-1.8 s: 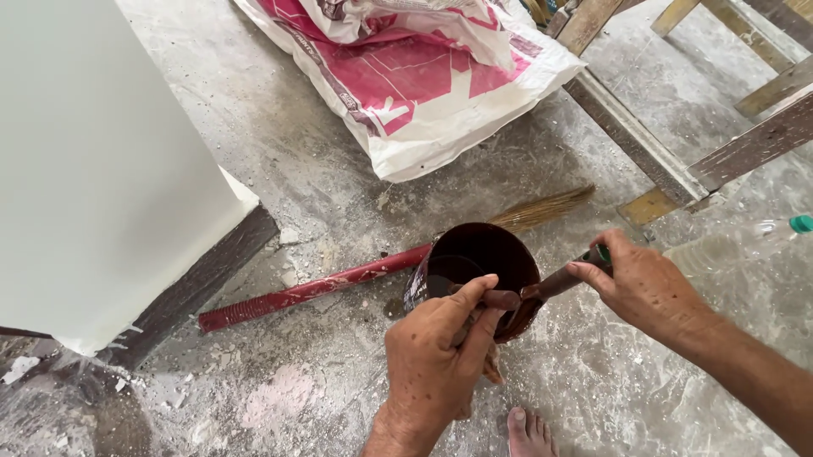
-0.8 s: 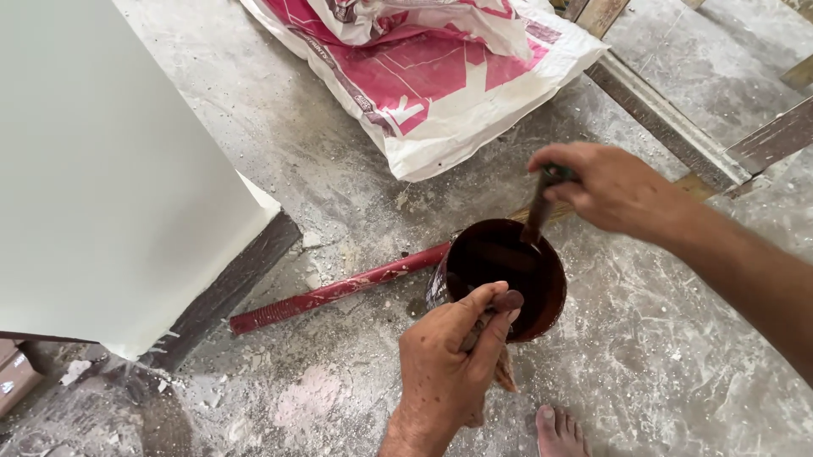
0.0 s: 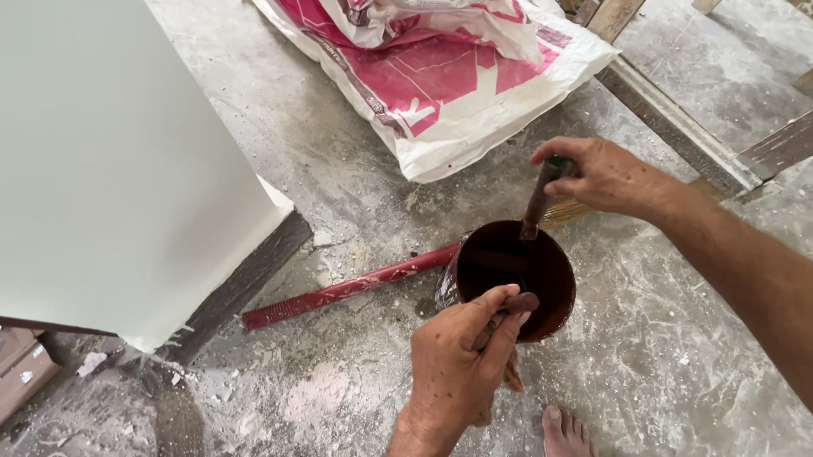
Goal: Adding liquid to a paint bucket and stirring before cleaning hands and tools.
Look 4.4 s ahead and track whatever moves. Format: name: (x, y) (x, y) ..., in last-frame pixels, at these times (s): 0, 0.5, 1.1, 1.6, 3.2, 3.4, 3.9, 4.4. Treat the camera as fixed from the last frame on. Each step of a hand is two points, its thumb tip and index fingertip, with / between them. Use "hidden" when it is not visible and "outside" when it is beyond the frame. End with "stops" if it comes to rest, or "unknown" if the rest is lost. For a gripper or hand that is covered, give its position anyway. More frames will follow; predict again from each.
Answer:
paint roller with green-tipped handle: (540, 201) (506, 210) stops
brown paintbrush: (506, 314) (525, 311) (523, 284) (495, 294) hidden hidden hidden hidden
stained checked rag: (511, 372) (527, 378) (392, 325) (421, 345) (343, 259) (345, 292) (352, 301) (373, 331)
left hand: (522, 317)/(513, 291) (541, 322)/(531, 287) (374, 272)/(386, 249) (411, 294)/(423, 276) (302, 207)/(340, 211) (332, 281)/(351, 228) (317, 317)/(351, 244) (367, 342)/(379, 296)
right hand: (552, 189)/(537, 166) (544, 336)/(523, 281) (535, 295)/(529, 283) (501, 306)/(491, 293) (505, 291)/(502, 277) (511, 293)/(507, 283) stops

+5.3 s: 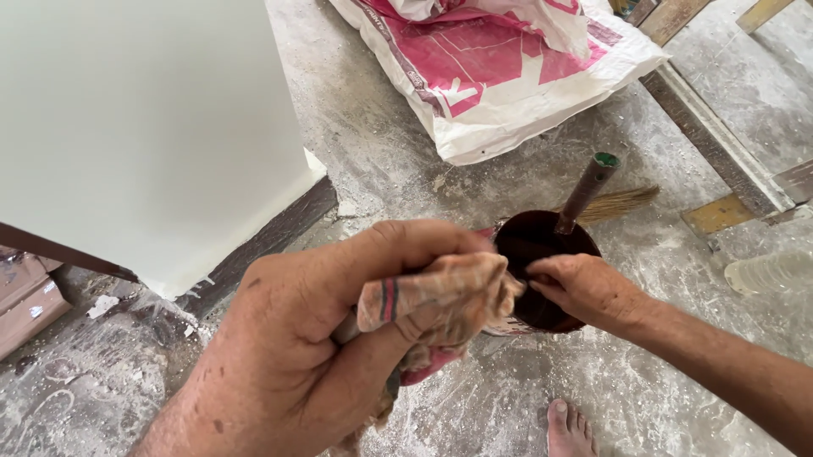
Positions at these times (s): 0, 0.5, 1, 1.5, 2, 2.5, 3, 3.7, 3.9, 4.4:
brown paintbrush: hidden (527, 277) (529, 292) (532, 295) (525, 288) (526, 275) (521, 286) (524, 275) (533, 290) (529, 290)
stained checked rag: (434, 305) (419, 302) (426, 321) (433, 315) (440, 319) (431, 318) (425, 315) (441, 319) (421, 318) (435, 318)
left hand: (440, 303)/(475, 238) (461, 331)/(441, 296) (448, 345)/(446, 307) (481, 343)/(462, 282) (482, 344)/(463, 290) (478, 339)/(458, 289) (471, 338)/(453, 287) (475, 349)/(459, 301) (468, 342)/(452, 289) (475, 344)/(461, 285)
right hand: (537, 289)/(528, 276) (538, 295)/(531, 286) (537, 302)/(532, 294) (538, 305)/(533, 297) (527, 298)/(523, 289) (520, 288)/(515, 276) (529, 290)/(524, 279) (522, 289)/(517, 276) (540, 300)/(531, 289) (534, 307)/(528, 296)

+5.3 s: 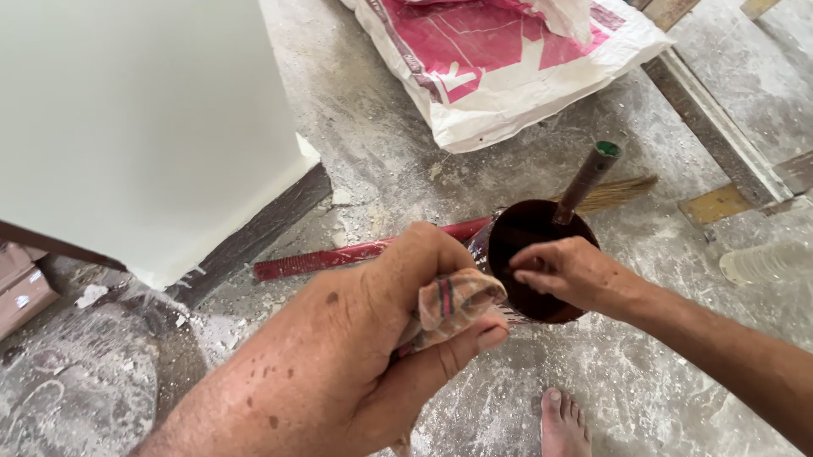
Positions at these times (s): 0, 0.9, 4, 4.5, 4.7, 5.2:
brown paintbrush: (523, 264) (525, 251) (645, 286) (656, 293) (656, 287) (637, 284)
stained checked rag: (448, 307) (438, 306) hidden (473, 245) (471, 233) (481, 216)
right hand: (522, 283)/(517, 274) (524, 268)/(518, 257) (697, 293)/(689, 281) (703, 292)/(680, 280) (700, 282)/(682, 273) (672, 280)/(658, 271)

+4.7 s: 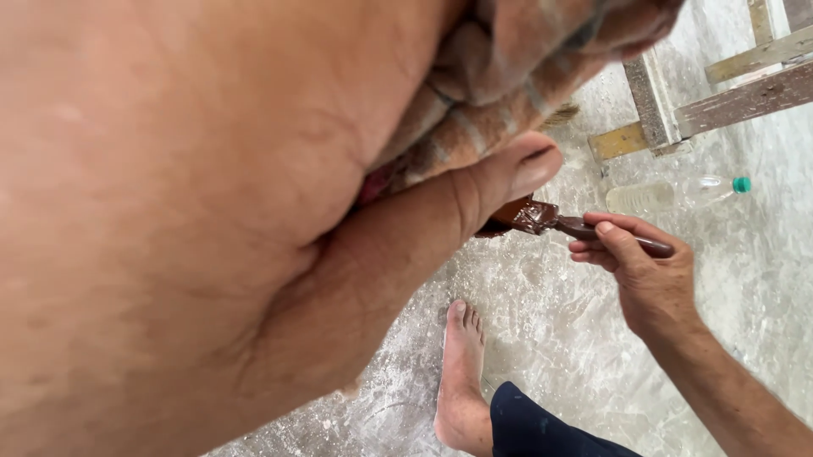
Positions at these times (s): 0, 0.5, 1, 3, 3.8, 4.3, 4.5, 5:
brown paintbrush: (569, 226) (555, 221) (544, 236) (535, 244) (554, 238) (524, 214) (536, 213) (575, 214)
stained checked rag: (514, 83) (476, 95) (510, 118) (532, 120) (544, 115) (527, 111) (541, 104) (419, 108)
left hand: (509, 216)/(514, 125) (382, 296)/(383, 232) (298, 284)/(302, 261) (395, 331)/(407, 315) (423, 288)/(431, 284) (422, 286)/(432, 280) (422, 284)/(431, 278) (409, 146)/(409, 77)
right hand: (607, 226)/(593, 217) (587, 221)/(575, 211) (571, 233)/(562, 224) (584, 270)/(563, 252) (590, 245)/(580, 229) (558, 206)/(546, 209) (571, 205)/(559, 206) (620, 208)/(613, 208)

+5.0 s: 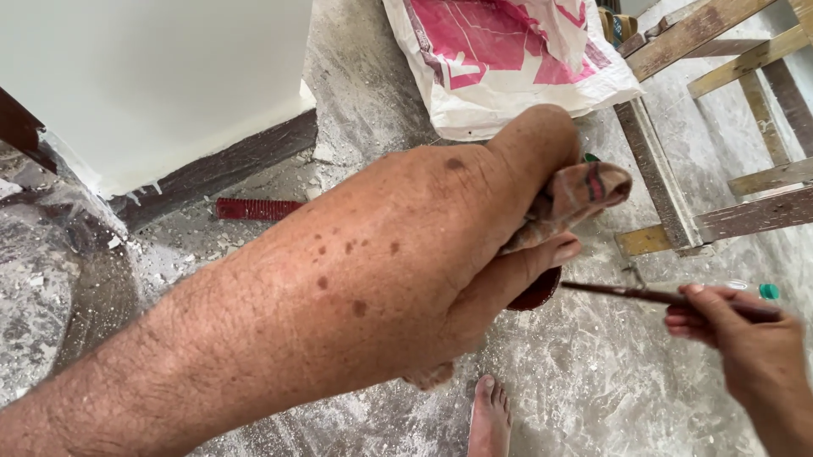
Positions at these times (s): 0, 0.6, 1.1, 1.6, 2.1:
brown paintbrush: (650, 296) (524, 264) (530, 256) (614, 301) (627, 304)
stained checked rag: (574, 199) (489, 222) (469, 231) (535, 218) (533, 228)
left hand: (578, 229)/(554, 176) (535, 249)/(502, 220) (528, 249)/(480, 227) (544, 257)/(514, 225) (559, 268)/(529, 225)
right hand: (701, 290)/(691, 291) (521, 277)/(512, 265) (539, 268)/(529, 258) (650, 301)/(639, 299) (665, 298)/(659, 295)

